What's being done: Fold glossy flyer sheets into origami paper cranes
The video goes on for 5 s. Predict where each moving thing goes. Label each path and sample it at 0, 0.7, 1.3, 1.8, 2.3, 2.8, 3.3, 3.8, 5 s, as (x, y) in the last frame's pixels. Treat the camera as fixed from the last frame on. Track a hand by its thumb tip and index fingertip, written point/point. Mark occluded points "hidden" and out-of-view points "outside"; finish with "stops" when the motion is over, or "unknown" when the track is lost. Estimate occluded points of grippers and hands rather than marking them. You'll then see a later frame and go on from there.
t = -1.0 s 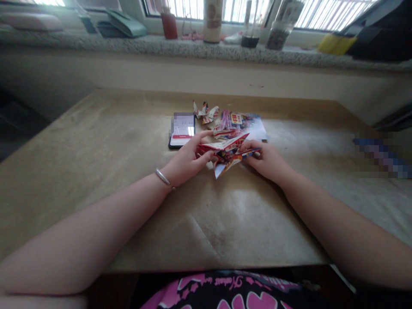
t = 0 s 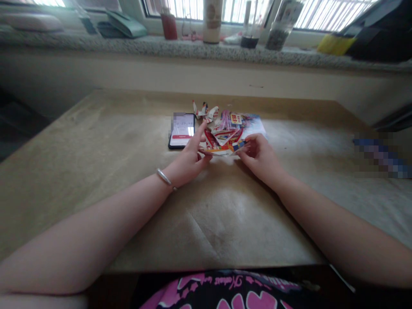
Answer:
left hand: (213, 158)/(207, 122) (215, 153)/(208, 122) (217, 153)/(213, 144) (216, 152)/(213, 144) (218, 150)/(216, 147) (221, 161)/(222, 151) (222, 161)/(222, 152) (222, 165)/(223, 151) (222, 152)/(214, 150)
right hand: (237, 155)/(243, 145) (231, 156)/(236, 147) (232, 150)/(233, 146) (228, 148)/(234, 153) (225, 153)/(227, 153) (221, 161)/(223, 155) (219, 163)/(220, 153) (221, 165)/(221, 154) (221, 147)/(224, 149)

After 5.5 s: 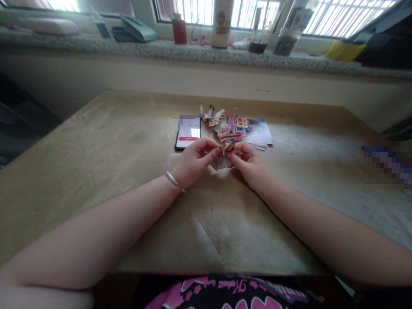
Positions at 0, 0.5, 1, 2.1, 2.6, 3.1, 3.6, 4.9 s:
partly folded flyer sheet: (223, 155) (225, 162) (226, 164) (227, 163) (229, 160) (225, 161) stops
left hand: (226, 152)/(218, 153) (231, 156)/(222, 156) (226, 159)/(223, 158) (227, 158)/(226, 157) (230, 163)/(228, 152) (225, 159)/(226, 146) (219, 163)/(226, 147) (218, 167)/(220, 167)
right hand: (227, 154)/(229, 154) (226, 158)/(232, 158) (226, 159)/(231, 159) (228, 159)/(231, 160) (230, 154)/(233, 154) (225, 159)/(229, 153) (227, 162)/(224, 151) (220, 173)/(223, 158)

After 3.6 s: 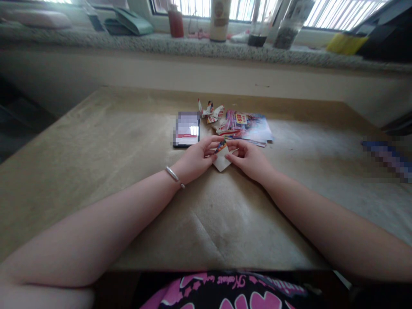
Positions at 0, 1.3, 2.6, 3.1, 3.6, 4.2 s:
left hand: (218, 159)/(225, 142) (217, 163)/(219, 163) (208, 166)/(217, 167) (208, 167)/(214, 170) (207, 166)/(214, 168) (212, 167)/(221, 165)
right hand: (226, 158)/(223, 147) (219, 169)/(222, 155) (228, 170)/(218, 166) (224, 162)/(218, 152) (224, 158)/(217, 145) (226, 157)/(222, 148)

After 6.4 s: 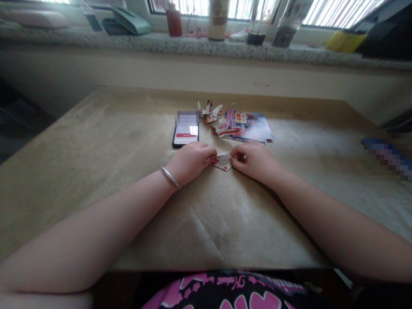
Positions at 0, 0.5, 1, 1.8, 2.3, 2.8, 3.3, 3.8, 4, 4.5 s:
right hand: (233, 160)/(232, 161) (231, 161)/(227, 157) (232, 162)/(230, 161) (236, 163)/(237, 165) (240, 164)/(239, 164) (230, 163)/(228, 163) (231, 161)/(232, 163) (230, 158)/(227, 157) stops

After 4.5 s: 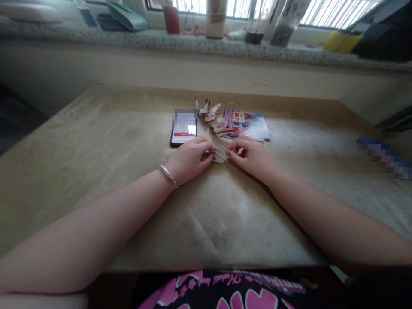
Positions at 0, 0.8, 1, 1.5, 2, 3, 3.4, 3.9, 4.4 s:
partly folded flyer sheet: (220, 155) (220, 158) (220, 160) (219, 160) (219, 160) (219, 160) (224, 163) stops
left hand: (213, 154)/(213, 155) (214, 156)/(217, 155) (215, 158)/(217, 158) (213, 162)/(218, 162) (211, 163)/(216, 163) (206, 164)/(210, 168) (210, 164)/(217, 167) (213, 167)/(223, 161) (217, 170)/(224, 155)
right hand: (229, 153)/(228, 154) (229, 156)/(227, 158) (228, 157)/(226, 158) (228, 159)/(224, 161) (230, 160)/(225, 162) (238, 159)/(234, 162) (232, 161)/(225, 161) (227, 165)/(228, 162) (226, 162)/(225, 154)

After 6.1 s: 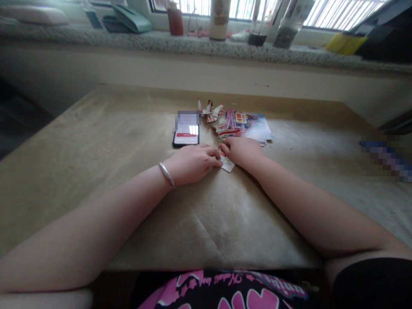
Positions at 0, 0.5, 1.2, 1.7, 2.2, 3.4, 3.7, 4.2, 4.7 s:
left hand: (210, 165)/(222, 168) (212, 168)/(222, 167) (213, 166)/(220, 165) (221, 167)/(217, 158) (221, 166)/(219, 158) (215, 159)/(217, 157) (215, 158)/(218, 159) (215, 160)/(223, 161) (215, 162)/(219, 163)
right hand: (221, 145)/(227, 149) (233, 159)/(237, 159) (234, 158)/(232, 156) (229, 164)/(227, 152) (227, 165)/(226, 151) (230, 159)/(228, 160) (231, 158)/(226, 158) (231, 160)/(223, 160) (232, 161)/(225, 162)

